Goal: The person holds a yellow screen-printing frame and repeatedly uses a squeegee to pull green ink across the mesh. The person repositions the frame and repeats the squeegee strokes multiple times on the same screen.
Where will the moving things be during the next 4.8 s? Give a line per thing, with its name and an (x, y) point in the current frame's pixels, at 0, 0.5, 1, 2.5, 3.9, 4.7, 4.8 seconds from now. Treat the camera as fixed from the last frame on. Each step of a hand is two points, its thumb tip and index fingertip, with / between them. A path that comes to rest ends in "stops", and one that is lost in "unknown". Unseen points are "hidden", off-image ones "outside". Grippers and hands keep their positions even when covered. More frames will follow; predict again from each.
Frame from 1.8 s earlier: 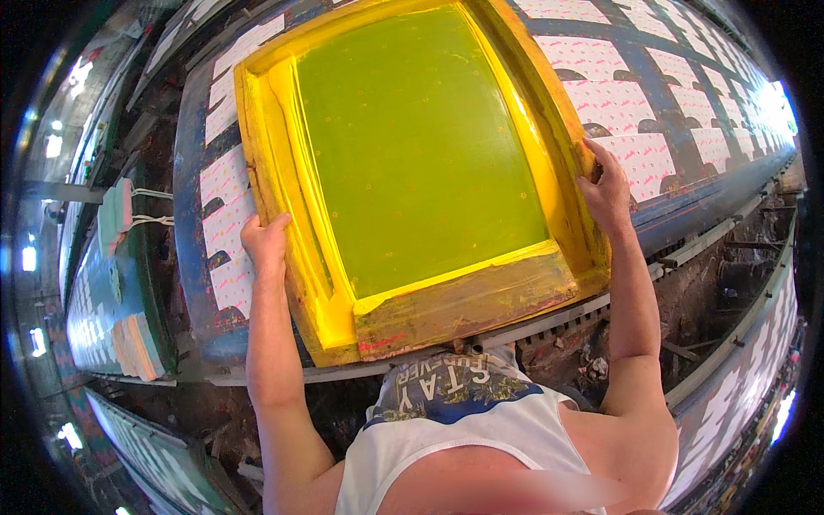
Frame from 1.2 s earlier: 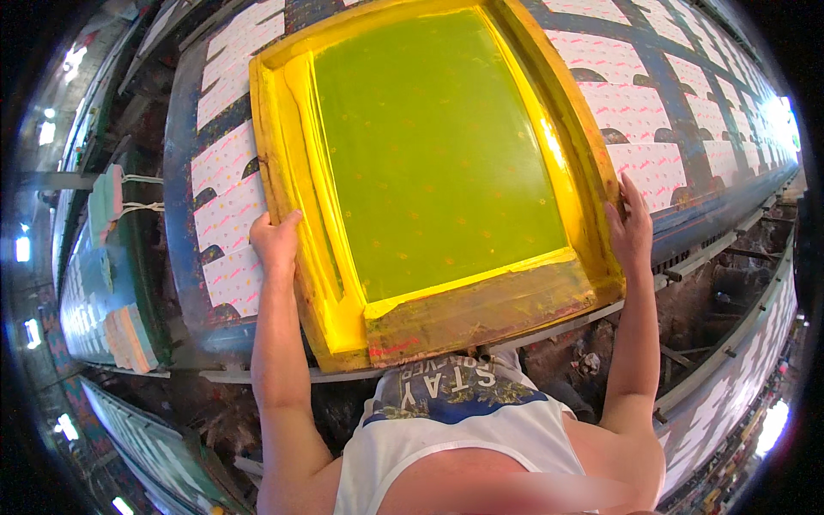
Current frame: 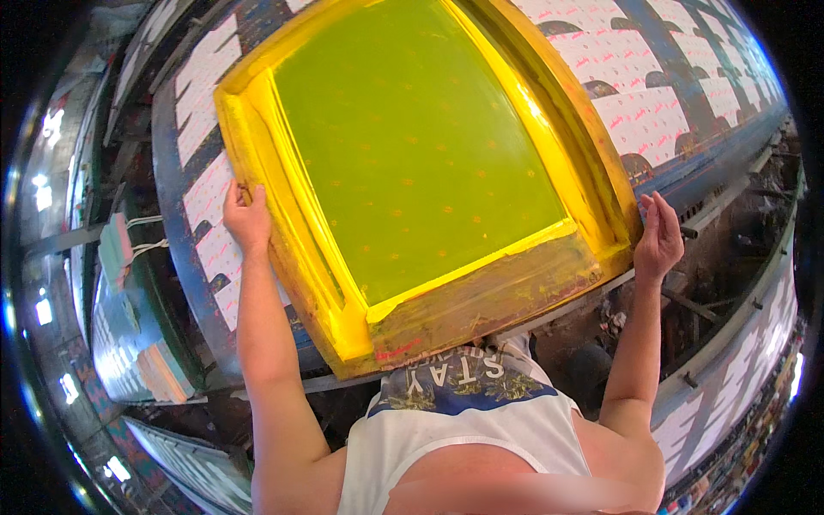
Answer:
yellow screen-printing frame: (415, 154) (407, 146) (385, 157) (392, 149) (401, 159) (394, 142) (401, 156)
wooden squeegee: (487, 301) (474, 293) (477, 267) (366, 58) (469, 271) (445, 276) (455, 292)
left hand: (259, 188)/(234, 179) (288, 235)/(270, 220) (298, 219)/(274, 205) (292, 243)/(269, 228) (288, 219)/(265, 211) (273, 232)/(264, 248) (272, 231)/(266, 250)
right hand: (651, 205)/(651, 191) (513, 330)/(489, 318) (481, 281)/(453, 274) (361, 61)/(346, 62) (464, 284)/(446, 273) (598, 217)/(578, 194) (607, 196)/(593, 162)

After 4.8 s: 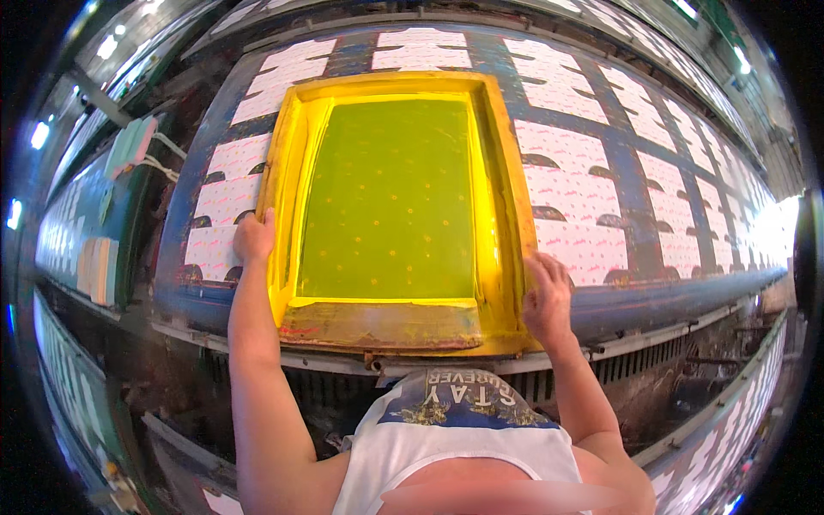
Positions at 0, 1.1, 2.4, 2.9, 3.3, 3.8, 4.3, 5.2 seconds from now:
yellow screen-printing frame: (391, 202) (429, 190) (561, 204) (565, 210) (565, 205) (568, 209) (550, 211) (566, 211)
wooden squeegee: (381, 326) (416, 332) (569, 328) (568, 331) (571, 331) (571, 331) (567, 329) (589, 317)
left hand: (270, 211)/(255, 223) (277, 219)/(275, 217) (450, 218)/(433, 214) (437, 229)/(424, 220) (446, 191)/(424, 163) (441, 197)/(420, 172) (442, 229)/(421, 206) (461, 223)/(446, 199)
right hand: (533, 292)/(528, 258) (558, 230)/(561, 194) (650, 243)/(657, 219) (657, 268)/(666, 245) (663, 293)/(669, 279) (668, 293)/(672, 281) (612, 349)/(609, 331) (602, 324)/(589, 310)

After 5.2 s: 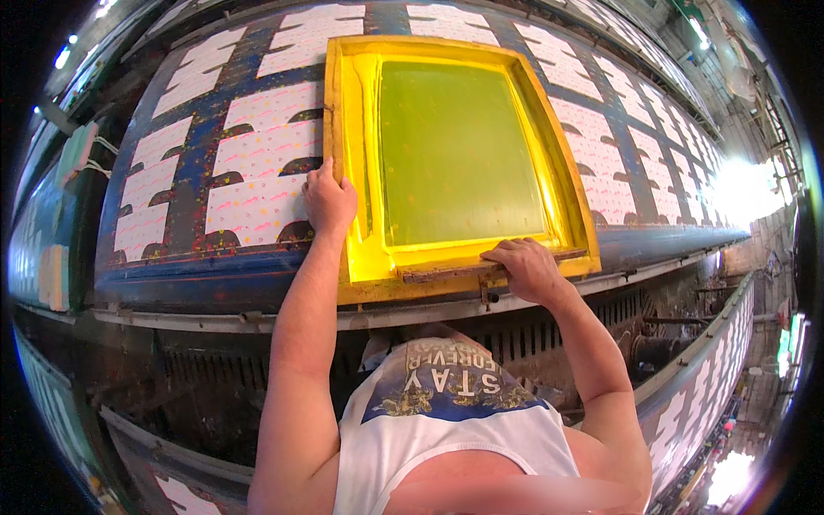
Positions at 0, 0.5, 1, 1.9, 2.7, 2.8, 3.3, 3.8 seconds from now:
wooden squeegee: (496, 268) (486, 262) (477, 265) (441, 64) (466, 173) (471, 199) (476, 267) (469, 268)
left hand: (342, 179)/(327, 159) (340, 182)/(324, 160) (332, 193)/(317, 172) (330, 196)/(315, 179) (333, 183)/(318, 168) (335, 181)/(319, 165) (335, 177)/(311, 160) (320, 176)/(298, 185)
right hand: (506, 271)/(487, 256) (499, 269)/(479, 248) (489, 260)/(474, 241) (445, 63)/(432, 56) (478, 168)/(460, 164) (483, 193)/(465, 187) (471, 288)/(470, 258) (538, 285)/(538, 265)

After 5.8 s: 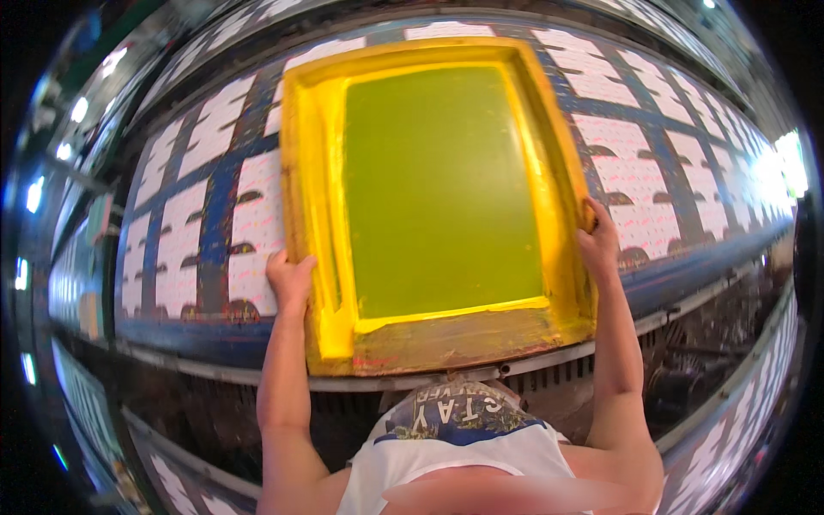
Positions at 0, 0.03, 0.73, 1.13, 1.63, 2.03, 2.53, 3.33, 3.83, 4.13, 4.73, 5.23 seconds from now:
yellow screen-printing frame: (438, 196) (442, 198) (462, 196) (464, 202) (467, 209) (463, 208) (471, 207) (464, 206) (462, 206) stops
wooden squeegee: (457, 341) (461, 341) (490, 340) (490, 334) (493, 334) (487, 332) stops
left hand: (308, 258)/(298, 253) (316, 258)/(305, 253) (347, 246)/(331, 244) (355, 251)/(333, 246) (350, 222)/(326, 196) (343, 206)/(330, 180) (333, 213)/(317, 195) (350, 227)/(333, 220) (357, 225)/(338, 206) stops
right hand: (579, 228)/(585, 198) (585, 227)/(590, 198) (599, 217)/(608, 191) (602, 221)/(607, 192) (624, 284)/(630, 269) (623, 285)/(628, 273) (626, 290)/(628, 275) (556, 351)/(559, 351) (529, 401)/(510, 389) (525, 394)/(508, 382) (484, 343)/(485, 339) (430, 402)/(415, 399)

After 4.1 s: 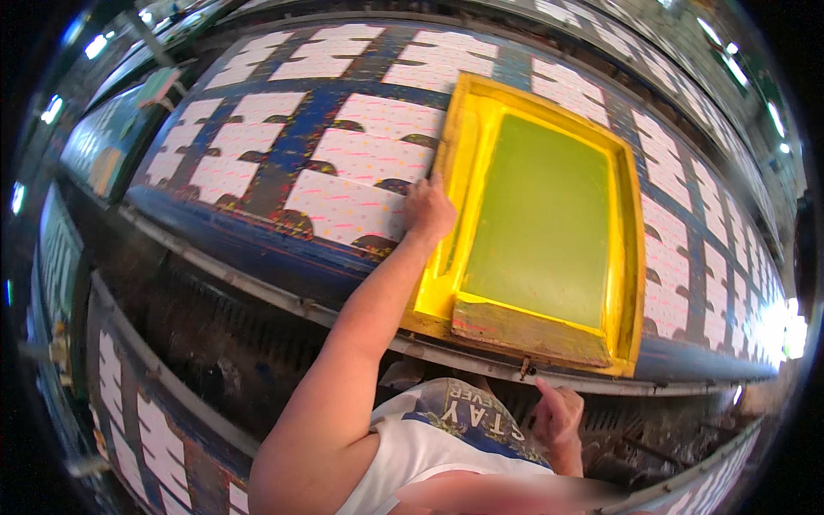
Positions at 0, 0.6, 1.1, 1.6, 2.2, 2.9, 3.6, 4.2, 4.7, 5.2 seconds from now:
wooden squeegee: (532, 335) (532, 335) (532, 335) (532, 335) (532, 335) (531, 342) (528, 344) (526, 347) stops
left hand: (443, 198)/(434, 176) (439, 196)/(432, 175) (440, 196)/(434, 179) (441, 197)/(434, 179) (442, 195)/(421, 177) (422, 198)/(411, 188) (417, 192)/(409, 172) (416, 194)/(410, 176) (425, 162)/(411, 140) (425, 150)/(424, 130)
right hand: (541, 403)/(538, 383) (553, 329)/(559, 325) (486, 371)/(477, 363) (468, 416)/(468, 405) (577, 336)/(565, 313) (626, 339)/(628, 316) (625, 327)/(639, 304) (625, 325)/(640, 303) (632, 351)/(639, 338) (635, 354)/(642, 341)

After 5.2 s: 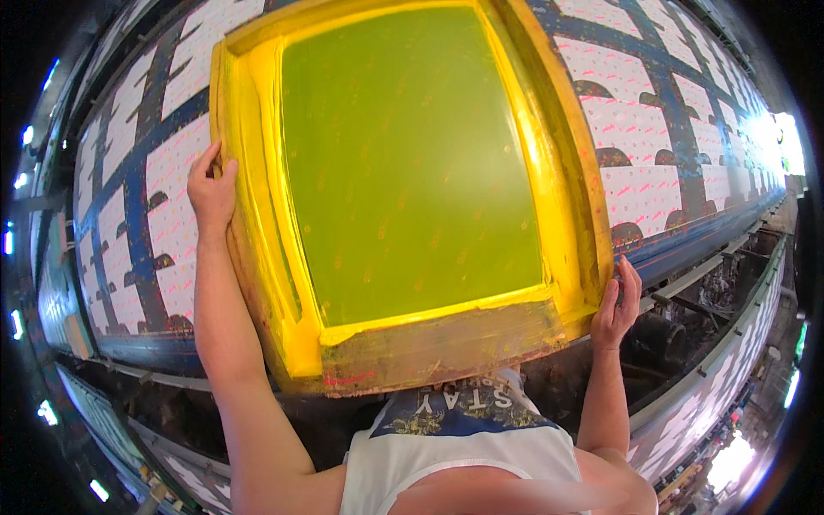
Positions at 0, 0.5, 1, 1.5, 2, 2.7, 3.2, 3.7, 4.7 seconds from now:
yellow screen-printing frame: (406, 175) (416, 165) (404, 172) (411, 163) (400, 158) (407, 158) (404, 162) (398, 162) (401, 167)
wooden squeegee: (444, 348) (444, 348) (444, 348) (442, 338) (468, 327) (448, 322) (446, 316) (404, 117) (413, 96)
left hand: (230, 163)/(216, 143) (225, 167)/(213, 147) (235, 161)/(220, 143) (246, 151)/(229, 135) (253, 141)/(236, 131) (251, 153)/(219, 142) (243, 164)/(225, 145) stops
right hand: (616, 282)/(622, 261) (621, 292)/(624, 273) (616, 286)/(617, 274) (479, 365)/(455, 348) (478, 343)/(452, 328) (450, 343)/(425, 320) (436, 336)/(417, 312) (410, 122)/(382, 111) (412, 94)/(394, 93)

